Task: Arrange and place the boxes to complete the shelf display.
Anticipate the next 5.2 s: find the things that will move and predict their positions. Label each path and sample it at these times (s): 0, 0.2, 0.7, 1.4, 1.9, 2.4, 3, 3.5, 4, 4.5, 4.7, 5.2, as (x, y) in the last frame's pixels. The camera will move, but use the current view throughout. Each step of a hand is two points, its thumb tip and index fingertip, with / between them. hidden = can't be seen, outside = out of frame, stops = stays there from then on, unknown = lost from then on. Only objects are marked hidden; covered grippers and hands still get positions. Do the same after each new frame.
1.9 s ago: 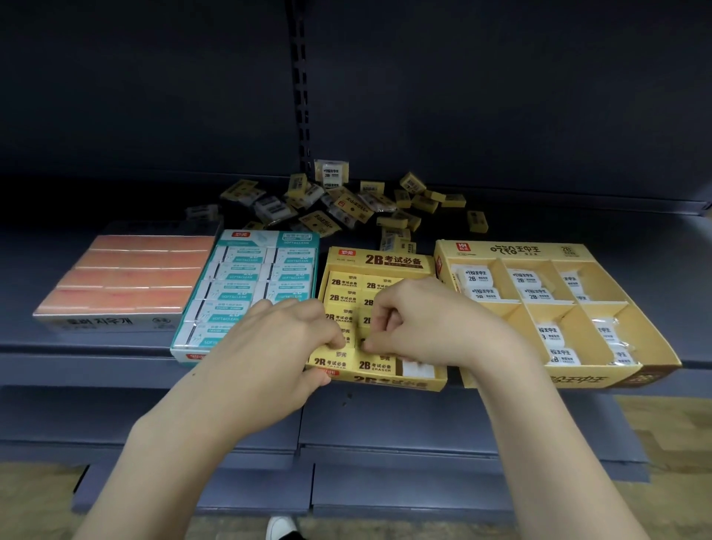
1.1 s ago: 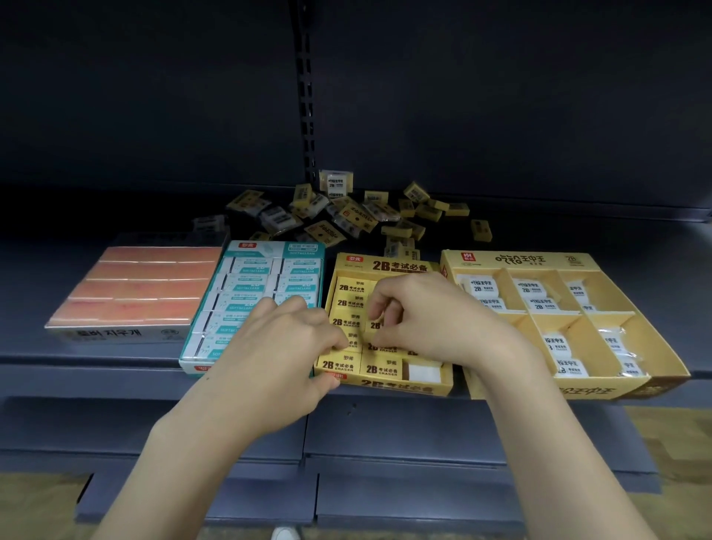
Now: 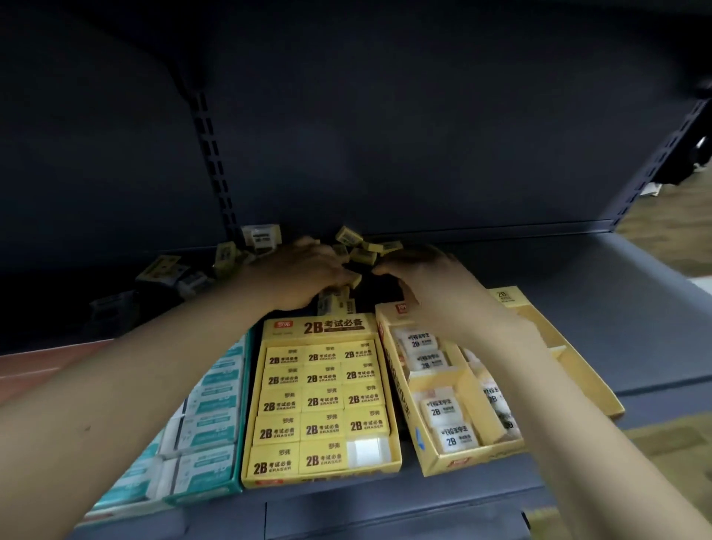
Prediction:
yellow 2B eraser: (348, 279) (348, 277) (293, 261) (295, 277) (277, 341) (235, 363) (271, 399) (285, 424) (287, 421) (282, 420) (284, 421) (280, 362)
yellow 2B eraser: (374, 247) (374, 247) (369, 244) (361, 237) (357, 328) (348, 350) (354, 360) (369, 444) (371, 448) stops
left hand: (322, 279)/(367, 271) (326, 281)/(362, 277) (291, 280)/(310, 243) (305, 280)/(302, 248) (260, 342)/(277, 292) (226, 372)/(243, 315) (285, 399)/(292, 381) (297, 415)/(303, 390) (298, 406)/(304, 382) (296, 404)/(304, 381) (298, 405)/(305, 381) (298, 348)/(299, 333)
right hand: (399, 291)/(366, 263) (397, 268)/(363, 245) (381, 261)/(341, 240) (369, 233)/(349, 226) (352, 333)/(335, 301) (344, 348)/(327, 330) (346, 349)/(313, 318) (343, 445)/(337, 438) (345, 431)/(345, 432) (372, 395)/(366, 407) (364, 396)/(362, 403) (342, 361)/(335, 357)

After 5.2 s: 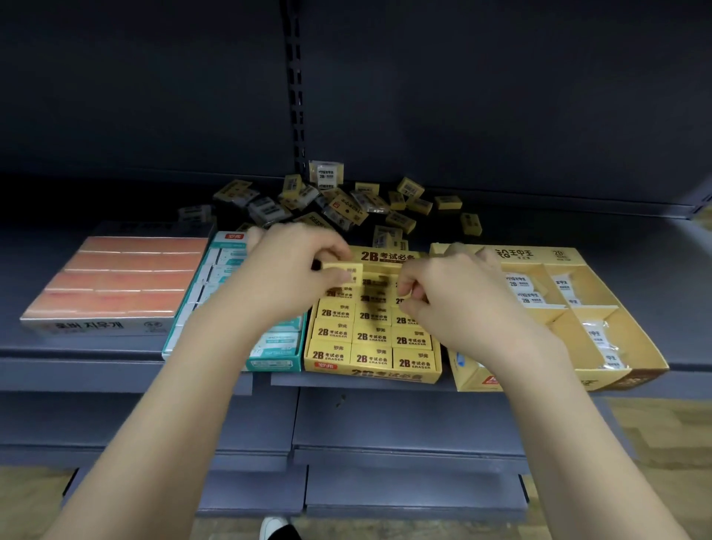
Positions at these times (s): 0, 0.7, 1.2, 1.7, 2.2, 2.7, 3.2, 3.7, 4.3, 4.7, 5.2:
yellow 2B eraser: (400, 222) (400, 222) (400, 222) (389, 210) (377, 197) (379, 200) (359, 242) (338, 281) (358, 275) (356, 268) (373, 270)
yellow 2B eraser: (448, 203) (448, 203) (448, 203) (448, 203) (444, 201) (443, 189) (436, 228) (419, 261) (414, 276) (409, 278) (409, 273)
left hand: (362, 262)/(363, 250) (357, 256)/(369, 261) (384, 208)/(414, 176) (390, 228)/(415, 223) (337, 238)/(378, 211) (372, 214)/(389, 167) (352, 246)/(364, 213) (318, 273)/(349, 248) (354, 286)/(377, 271) (364, 255)/(358, 236) (387, 257)/(364, 248)
right hand: (398, 282)/(390, 279) (400, 261)/(394, 260) (450, 236)/(434, 239) (483, 216)/(446, 194) (455, 212)/(423, 191) (444, 198)/(432, 180) (435, 235)/(410, 199) (421, 260)/(405, 236) (413, 258)/(392, 258) (412, 264)/(379, 264) (427, 258)/(412, 249)

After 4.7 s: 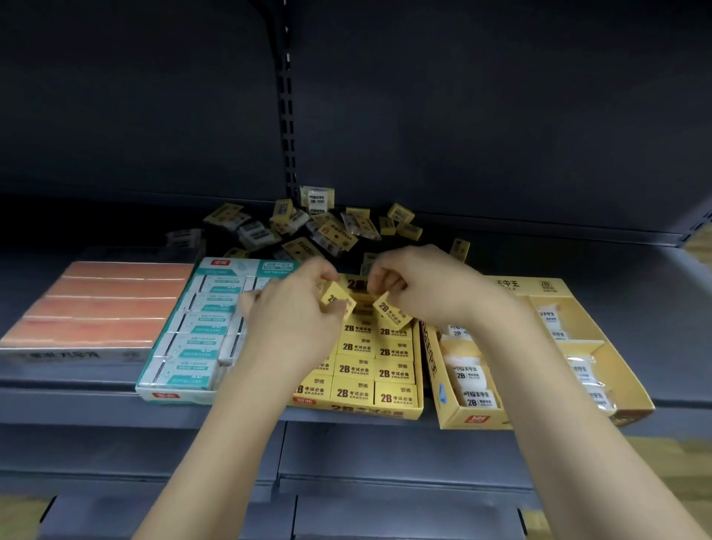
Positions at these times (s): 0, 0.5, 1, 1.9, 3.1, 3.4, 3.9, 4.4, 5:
yellow 2B eraser: (338, 299) (357, 300) (357, 299) (368, 306) (363, 302) stops
yellow 2B eraser: (393, 310) (394, 303) (395, 306) (407, 293) (396, 305) stops
left hand: (347, 286)/(341, 267) (371, 288)/(348, 278) (380, 293)/(364, 272) (378, 299)/(369, 283) (373, 307)/(364, 271) (374, 304)/(367, 264) (345, 286)/(340, 250) (348, 307)/(351, 258) (352, 284)/(353, 252)
right hand: (396, 295)/(363, 295) (412, 289)/(397, 279) (405, 279)/(392, 276) (408, 283)/(395, 262) (398, 292)/(395, 279) (388, 299)/(391, 285) (387, 294)/(390, 294) (384, 295)/(383, 289) (377, 281)/(380, 285)

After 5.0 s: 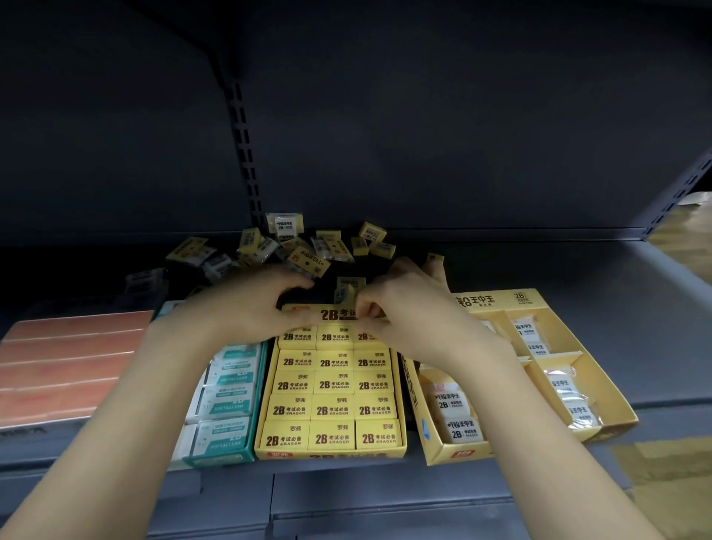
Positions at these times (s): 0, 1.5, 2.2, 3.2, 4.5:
yellow 2B eraser: (373, 233) hidden (310, 230) (305, 346) (296, 356)
yellow 2B eraser: (383, 249) hidden (365, 229) (371, 330) (338, 356)
left hand: (324, 316)/(324, 280) (330, 220)/(339, 210) (323, 232)/(318, 195) (307, 348)/(308, 328) (314, 357)/(310, 289)
right hand: (350, 311)/(354, 314) (394, 259)/(360, 235) (367, 241)/(349, 219) (368, 333)/(347, 313) (344, 344)/(336, 325)

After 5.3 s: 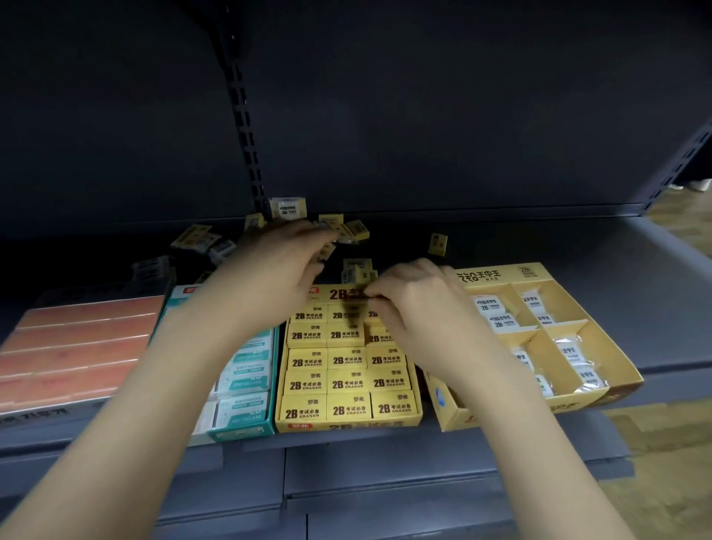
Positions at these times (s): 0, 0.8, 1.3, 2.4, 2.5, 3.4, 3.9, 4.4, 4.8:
yellow 2B eraser: (356, 230) (367, 230) (373, 230) (288, 301) (285, 305) (296, 335) (305, 339) (293, 327) (283, 326)
yellow 2B eraser: (438, 244) (435, 245) (434, 245) (408, 291) (411, 301) (417, 327) (377, 353) (396, 335) (381, 331)
left hand: (324, 254)/(343, 216) (369, 231)/(372, 222) (377, 228)/(388, 214) (299, 304)/(304, 290) (293, 309)/(304, 295) (284, 332)/(301, 317) (292, 334)/(310, 327) (292, 328)/(309, 325) (266, 317)/(275, 302)
right hand: (370, 291)/(360, 281) (432, 243)/(403, 216) (434, 252)/(410, 237) (401, 305)/(385, 258) (404, 314)/(387, 269) (412, 339)/(394, 285) (398, 356)/(362, 355) (386, 342)/(373, 321) (376, 328)/(361, 309)

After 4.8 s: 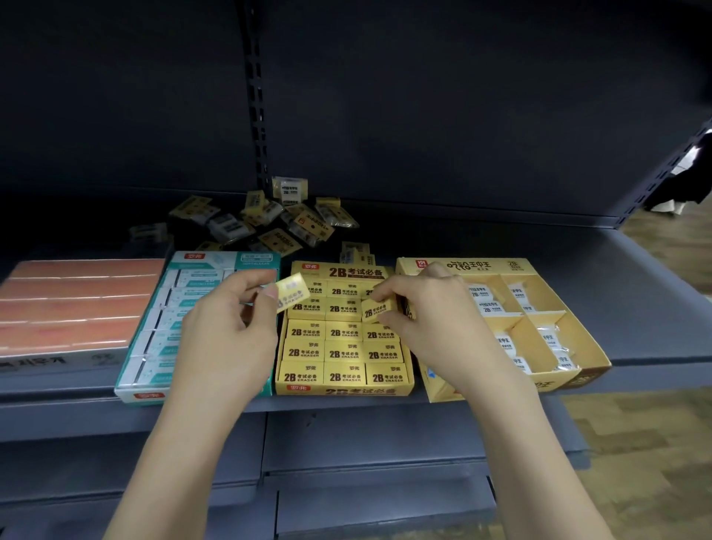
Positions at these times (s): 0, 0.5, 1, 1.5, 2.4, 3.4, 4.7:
yellow 2B eraser: (289, 292) (294, 317) (313, 319) (305, 325) stops
yellow 2B eraser: (255, 202) (255, 202) (255, 202) (255, 202) (255, 202) hidden (294, 212)
yellow 2B eraser: (365, 258) (365, 258) (365, 258) (365, 258) hidden hidden (357, 246)
left hand: (274, 281)/(284, 268) (285, 303)/(283, 303) (308, 293)/(306, 293) (270, 295)/(278, 287) (316, 310)/(320, 271) (317, 210)/(365, 201) (303, 222)/(297, 194)
right hand: (376, 303)/(362, 285) (383, 299)/(375, 285) (379, 300)/(371, 287) (375, 302)/(380, 298) (351, 286)/(354, 281) (412, 247)/(386, 230) (361, 243)/(334, 215)

